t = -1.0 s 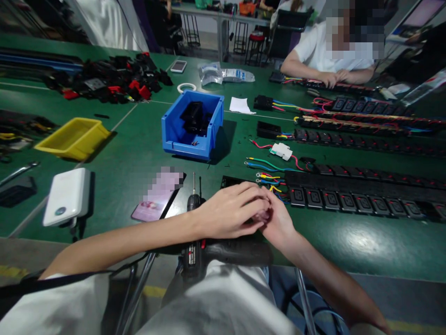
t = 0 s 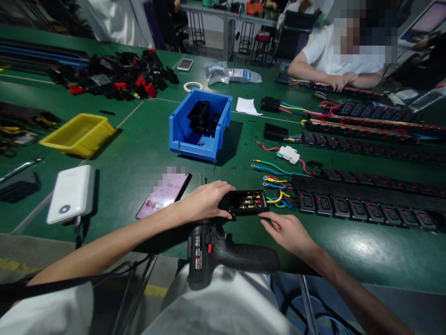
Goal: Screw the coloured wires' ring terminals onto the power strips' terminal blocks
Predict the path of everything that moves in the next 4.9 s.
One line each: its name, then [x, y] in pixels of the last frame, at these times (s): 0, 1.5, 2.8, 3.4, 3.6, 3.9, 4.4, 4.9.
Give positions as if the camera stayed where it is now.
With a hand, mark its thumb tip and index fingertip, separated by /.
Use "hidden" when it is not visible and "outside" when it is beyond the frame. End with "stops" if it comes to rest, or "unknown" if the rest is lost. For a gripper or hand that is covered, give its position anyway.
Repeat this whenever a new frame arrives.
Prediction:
smartphone with pink screen: [164, 195] [164, 195] [164, 195] [163, 182] [148, 178] [146, 173] [135, 186] [135, 186]
black terminal block box: [245, 202] [235, 202] [245, 200] stops
left hand: [233, 218]/[237, 191] [234, 217]/[238, 193] [238, 211]/[238, 184] [167, 197]/[154, 168] [154, 192]/[139, 166] [155, 182]/[146, 160] [218, 181]/[218, 175] [260, 197]/[258, 191]
right hand: [263, 221]/[260, 217] [241, 206]/[245, 211] [238, 179]/[239, 179] [226, 175]/[226, 176] [222, 177]/[221, 178] [219, 179]/[216, 178] [227, 174]/[223, 173] [254, 193]/[261, 189]

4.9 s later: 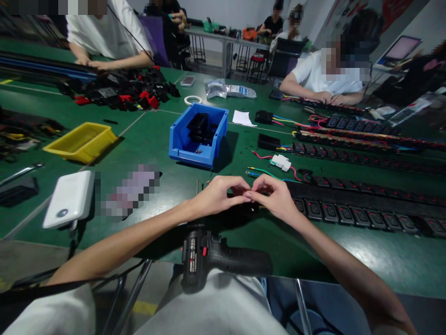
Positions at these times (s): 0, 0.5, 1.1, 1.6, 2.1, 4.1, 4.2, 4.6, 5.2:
black cordless drill: [208, 253] [208, 253] [208, 253] [208, 253] [208, 253] [268, 267] [283, 260] [333, 236] [322, 237]
small metal screw: hidden hidden hidden hidden hidden [204, 162] [214, 169] [243, 191] [251, 183]
left hand: [251, 200]/[250, 195] [234, 202]/[235, 201] [232, 202]/[233, 201] [229, 195]/[228, 194] [229, 199]/[231, 198] [209, 166]/[205, 162] [216, 173]/[213, 169] [244, 193]/[246, 189] [251, 184]/[251, 182]
right hand: [246, 196]/[253, 193] [270, 211]/[266, 207] [268, 207]/[265, 204] [273, 204]/[271, 198] [273, 205]/[271, 201] [258, 301]/[257, 244] unknown

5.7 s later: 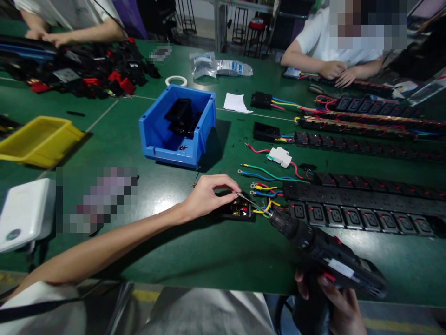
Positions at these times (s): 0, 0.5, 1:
black cordless drill: [326, 259] [339, 266] [328, 250]
right hand: [319, 274]/[309, 264] [327, 280]/[319, 270] [331, 269]/[313, 267]

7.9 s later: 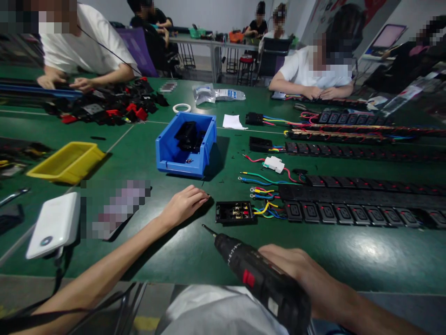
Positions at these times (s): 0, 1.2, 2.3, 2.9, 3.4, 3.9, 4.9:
black cordless drill: [261, 279] [224, 260] [224, 260] [224, 260] [224, 260] [224, 260] [360, 264]
left hand: [206, 202]/[210, 198] [239, 221]/[243, 218] [228, 217]/[230, 214] [228, 215]/[230, 218] [228, 216]/[231, 217] [228, 218]/[230, 217] [228, 209]/[231, 204]
right hand: [272, 291]/[258, 272] [257, 233]/[251, 228] [266, 215]/[266, 211] [265, 214]/[266, 211] [265, 214]/[267, 210] [248, 257]/[242, 234] [350, 294]/[310, 272]

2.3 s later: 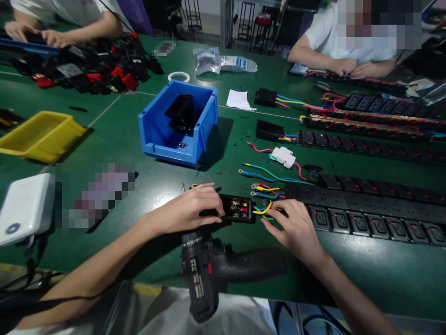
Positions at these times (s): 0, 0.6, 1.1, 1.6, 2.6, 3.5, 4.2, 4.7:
black cordless drill: [213, 268] [213, 268] [213, 268] [213, 268] [400, 327] [320, 271] [316, 274] [315, 273]
left hand: [221, 222]/[225, 218] [222, 220]/[224, 221] [222, 220]/[225, 221] [221, 223]/[224, 221] [221, 214]/[226, 207] [227, 213]/[230, 204] [224, 212]/[225, 205] [221, 216]/[227, 211]
right hand: [267, 220]/[268, 214] [266, 218]/[268, 214] [266, 218]/[269, 213] [241, 270]/[236, 243] outside/[316, 303] [322, 294]/[297, 305] [310, 298]/[290, 308] [310, 296]/[293, 308]

